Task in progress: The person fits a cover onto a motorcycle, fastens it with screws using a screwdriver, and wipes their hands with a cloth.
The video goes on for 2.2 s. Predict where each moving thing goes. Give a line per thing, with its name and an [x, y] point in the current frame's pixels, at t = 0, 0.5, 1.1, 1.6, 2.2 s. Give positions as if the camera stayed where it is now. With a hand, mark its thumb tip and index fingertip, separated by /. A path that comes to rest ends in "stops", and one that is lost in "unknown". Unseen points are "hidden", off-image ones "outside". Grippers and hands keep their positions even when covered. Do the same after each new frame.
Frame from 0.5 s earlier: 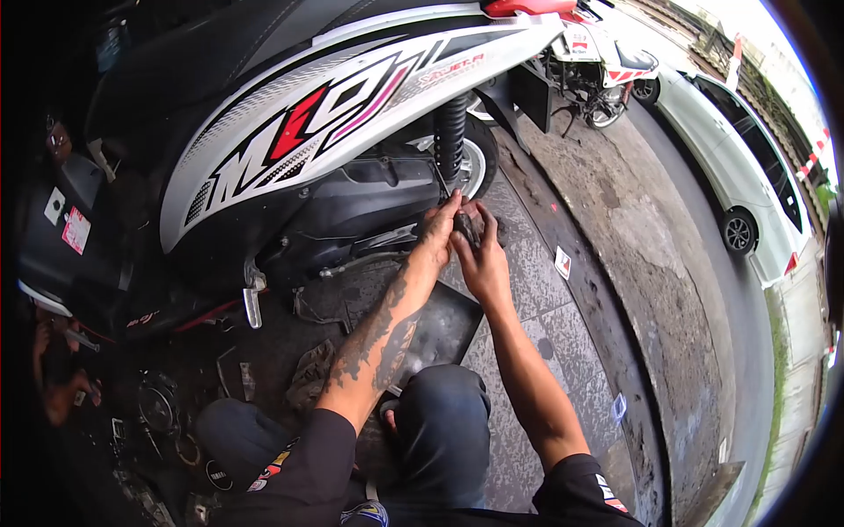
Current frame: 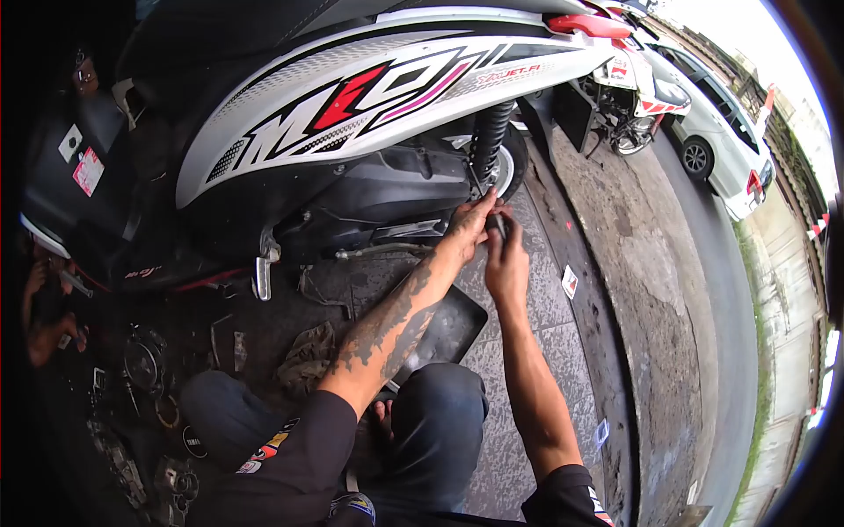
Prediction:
red and black handled screwdriver: [489, 211] [470, 296] [351, 405] [330, 397] [310, 388]
dirty brown cloth: [306, 358] [306, 358] [314, 365] [244, 376] [256, 357]
left hand: [495, 188]/[500, 202] [361, 360]/[349, 360] [295, 367]/[290, 354] [219, 349]/[236, 357] [250, 358]/[253, 344]
right hand: [496, 229]/[503, 217] [471, 332]/[473, 318] [371, 410]/[370, 397] [340, 399]/[347, 387] [327, 388]/[317, 348]

